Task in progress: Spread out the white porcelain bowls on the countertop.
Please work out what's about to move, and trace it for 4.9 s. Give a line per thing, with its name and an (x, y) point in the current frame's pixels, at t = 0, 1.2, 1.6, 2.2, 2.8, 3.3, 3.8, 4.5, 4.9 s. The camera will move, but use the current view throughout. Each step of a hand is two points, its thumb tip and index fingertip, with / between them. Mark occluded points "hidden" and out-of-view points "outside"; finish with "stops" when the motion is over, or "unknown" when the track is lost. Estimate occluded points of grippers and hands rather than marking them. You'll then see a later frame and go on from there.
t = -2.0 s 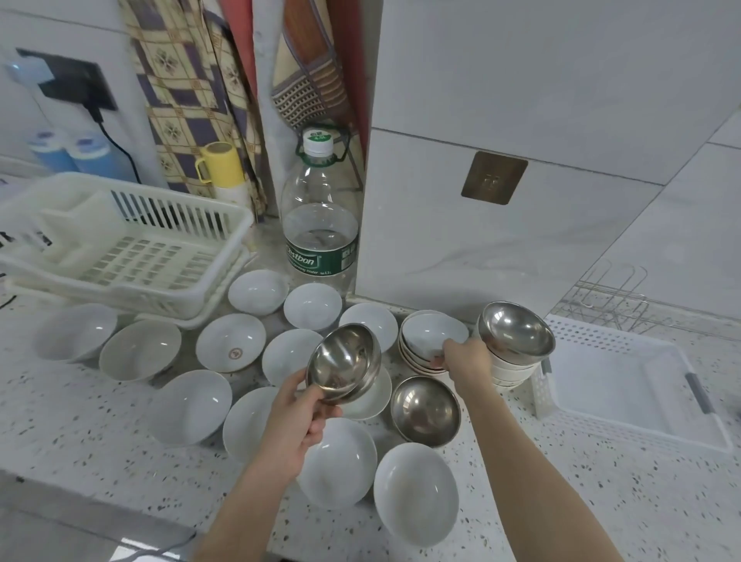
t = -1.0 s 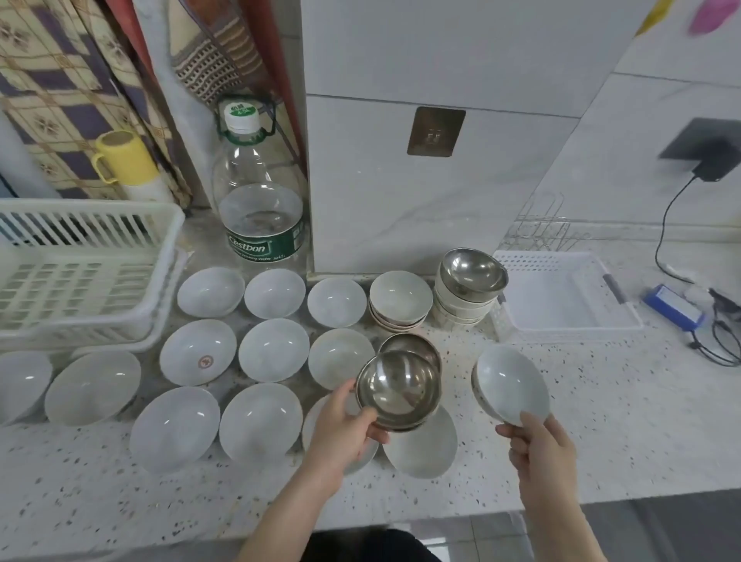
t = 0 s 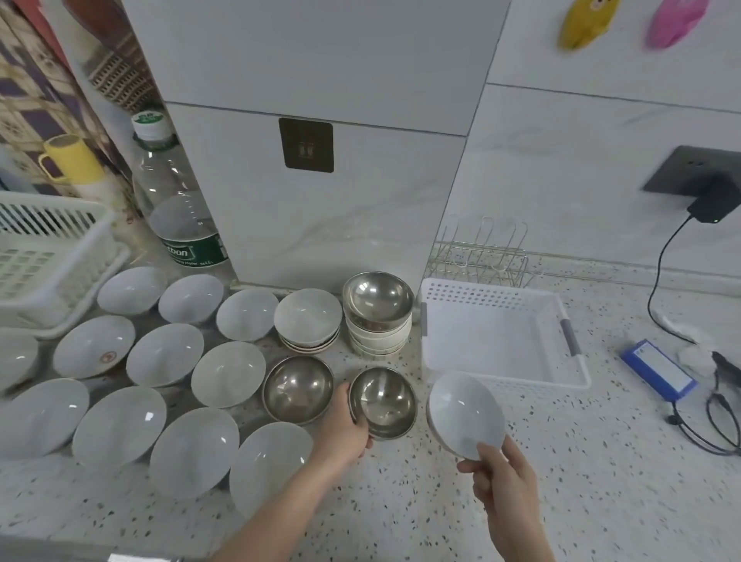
nested steel bowls: (383, 402) (379, 386) stops
bluish-white porcelain bowl: (467, 415) (379, 474) (370, 477) (365, 478) stops
white porcelain bowl: (308, 315) (308, 315) (308, 315) (308, 315) (308, 315) (308, 315) (316, 319) (268, 310) (244, 318)
left hand: (362, 414)/(360, 381) (308, 417)/(318, 406) (285, 419)/(297, 406) (283, 425)/(296, 409) (284, 400)/(296, 389) (285, 328)/(274, 327) (282, 330)/(292, 305) (237, 332)/(241, 304) (215, 342)/(220, 313)
right hand: (481, 444)/(480, 422) (403, 496)/(398, 459) (389, 505)/(387, 467) (384, 490)/(385, 469) (372, 489)/(387, 467) (377, 388)/(383, 386) (335, 361)/(341, 349) (328, 337)/(327, 355) (324, 347)/(331, 346)

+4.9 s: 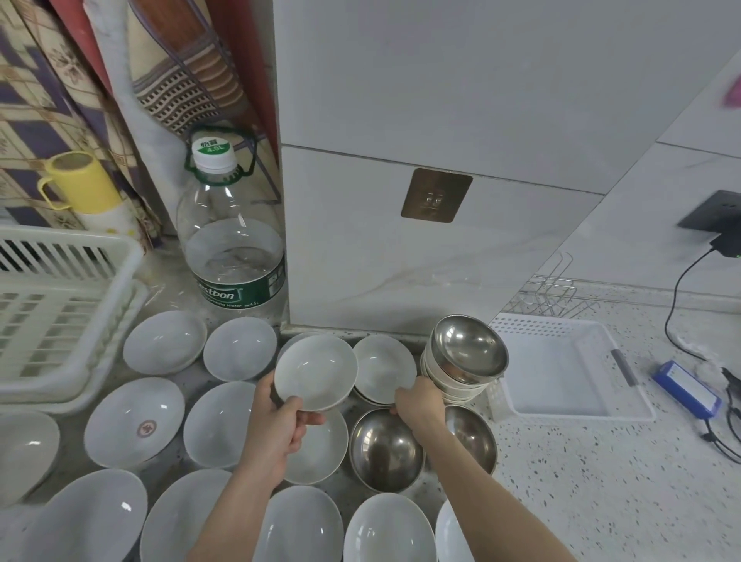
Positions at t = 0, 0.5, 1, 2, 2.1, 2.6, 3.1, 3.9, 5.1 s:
white porcelain bowl: (315, 372) (297, 382) (307, 423) (476, 468) (484, 474) (488, 478) (488, 479) (573, 535) (559, 555)
small white porcelain bowl: (383, 369) (382, 369) (418, 417) (560, 468) (552, 466) (532, 457) (530, 456) (524, 451) (524, 451)
left hand: (294, 406)/(294, 371) (276, 417)/(270, 380) (282, 462)/(284, 416) (460, 511)/(453, 467) (468, 513)/(463, 471) (477, 519)/(461, 477) (481, 522)/(462, 477) (545, 560)/(545, 507) outside/(524, 511)
right hand: (403, 396)/(401, 391) (403, 387)/(409, 372) (444, 461)/(439, 427) (594, 509)/(585, 470) (587, 504)/(576, 465) (567, 486)/(555, 452) (561, 482)/(554, 452) (609, 532)/(592, 540) outside/(575, 561)

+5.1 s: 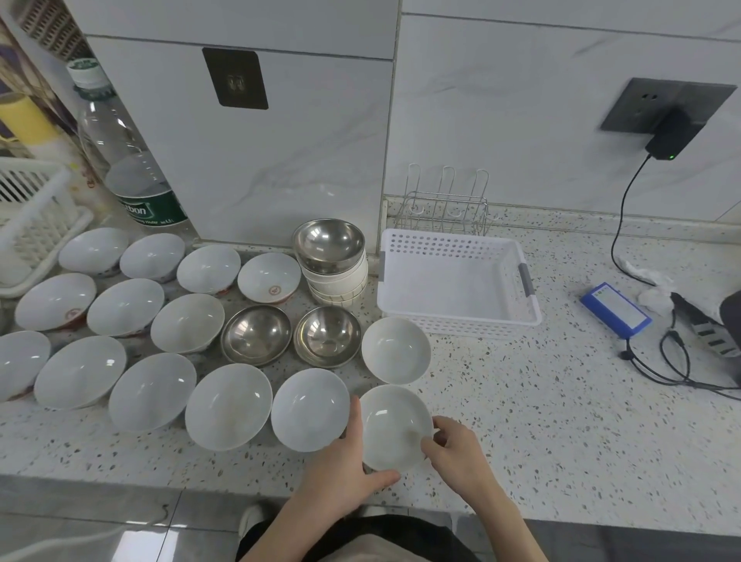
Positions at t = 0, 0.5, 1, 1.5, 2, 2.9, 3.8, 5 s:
stainless steel bowl: (329, 246) (329, 246) (329, 246) (329, 246) (327, 238) (249, 269) (254, 287) (383, 348)
ivory porcelain bowl: hidden hidden hidden hidden hidden (325, 248) (347, 228) (479, 357)
left hand: (401, 473)/(358, 384) (404, 474)/(357, 387) (336, 384)/(311, 353) (311, 239)/(290, 236) (305, 246)/(307, 231) (234, 285)/(237, 278) (237, 300)/(240, 295) (376, 367)/(367, 358)
right hand: (420, 439)/(416, 438) (420, 435)/(416, 432) (433, 372)/(433, 379) (378, 332)/(369, 334) (379, 338)/(370, 341) (356, 264)/(362, 245) (378, 266)/(376, 249) (507, 385)/(503, 351)

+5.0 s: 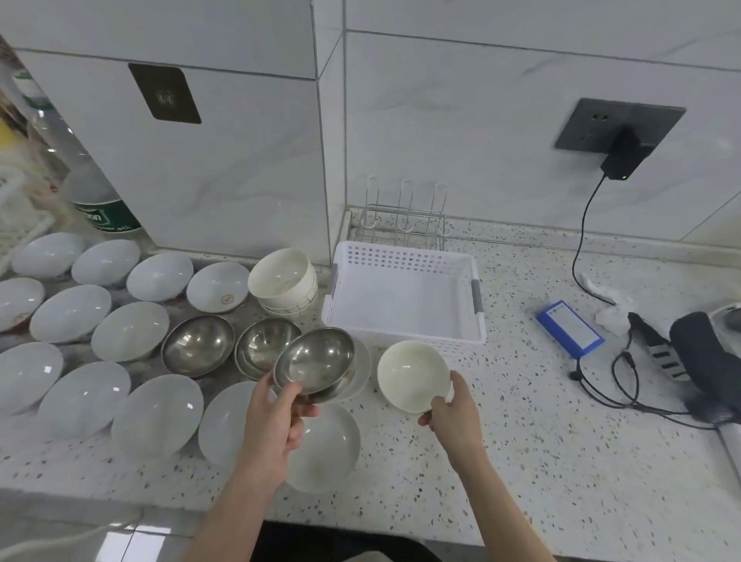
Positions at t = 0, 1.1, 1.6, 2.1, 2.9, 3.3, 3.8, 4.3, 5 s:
stainless steel bowl: (315, 364) (417, 447) (415, 468) (404, 458) stops
deep ivory porcelain bowl: (281, 276) (281, 276) (281, 276) (281, 276) (281, 276) (281, 276) (283, 275) (246, 260) (178, 268)
pale yellow porcelain bowl: hidden hidden hidden hidden hidden hidden hidden (281, 283) (263, 276)
left hand: (303, 383)/(298, 373) (398, 450)/(388, 408) (401, 489)/(375, 413) (379, 466)/(366, 411) (288, 365)/(294, 360) (255, 295)/(255, 302) (257, 294)/(267, 275) (229, 283)/(233, 265) (166, 297)/(174, 278)
right hand: (440, 405)/(443, 369) (452, 430)/(443, 442) (448, 464)/(441, 457) (431, 453)/(430, 449) (414, 362)/(402, 366) (332, 328)/(320, 337) (340, 350)/(325, 353) (307, 317)/(311, 306) (297, 307)/(315, 301)

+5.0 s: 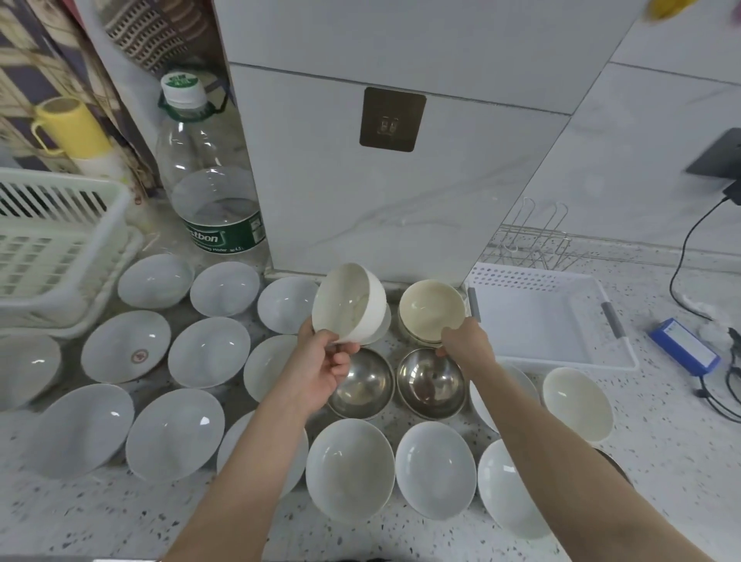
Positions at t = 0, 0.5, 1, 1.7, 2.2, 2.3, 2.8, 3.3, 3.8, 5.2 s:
deep ivory porcelain bowl: (348, 304) (343, 328) (467, 343) (588, 387) (595, 396) (598, 397) (623, 399) (737, 449) outside (720, 505)
pale yellow porcelain bowl: (432, 309) (439, 307) (607, 334) (671, 420) (640, 411) (639, 408) stops
left hand: (339, 337)/(338, 314) (334, 364)/(329, 338) (439, 381)/(432, 341) (542, 416)/(529, 381) (545, 422)/(521, 382) (546, 422)/(525, 383) (560, 424)/(543, 380) (643, 453)/(642, 409) (704, 491)/(693, 443) (674, 501)/(641, 450)
right hand: (451, 338)/(456, 328) (459, 337)/(455, 318) (624, 375)/(616, 349) (696, 458)/(683, 428) (665, 446)/(650, 419) (663, 444)/(650, 418) (669, 427)/(672, 428) outside/(714, 449) (737, 517)/(732, 515) (695, 506)/(679, 499)

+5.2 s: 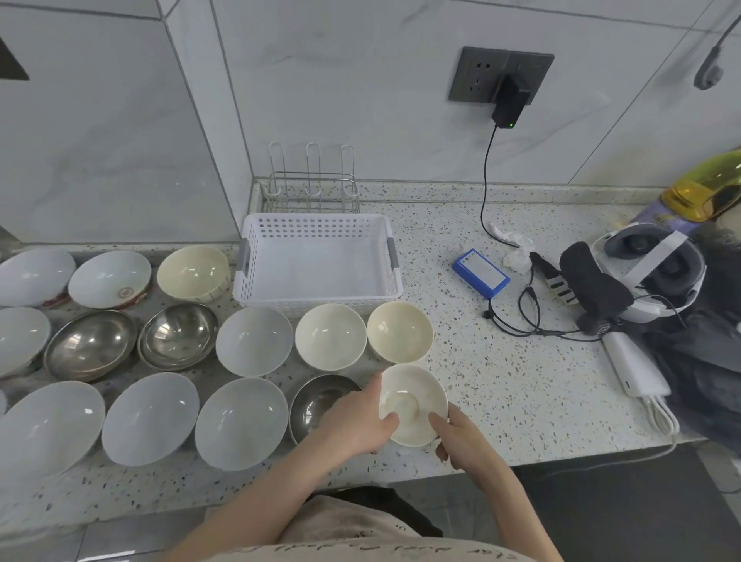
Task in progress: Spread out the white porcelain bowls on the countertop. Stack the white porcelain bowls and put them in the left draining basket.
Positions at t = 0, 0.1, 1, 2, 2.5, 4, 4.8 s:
deep ivory porcelain bowl: (411, 404) (410, 405) (201, 482) hidden hidden hidden hidden
left hand: (393, 411)/(386, 370) (390, 405)/(384, 370) outside outside outside outside outside
right hand: (432, 413)/(425, 410) (435, 401)/(429, 414) outside outside outside outside outside

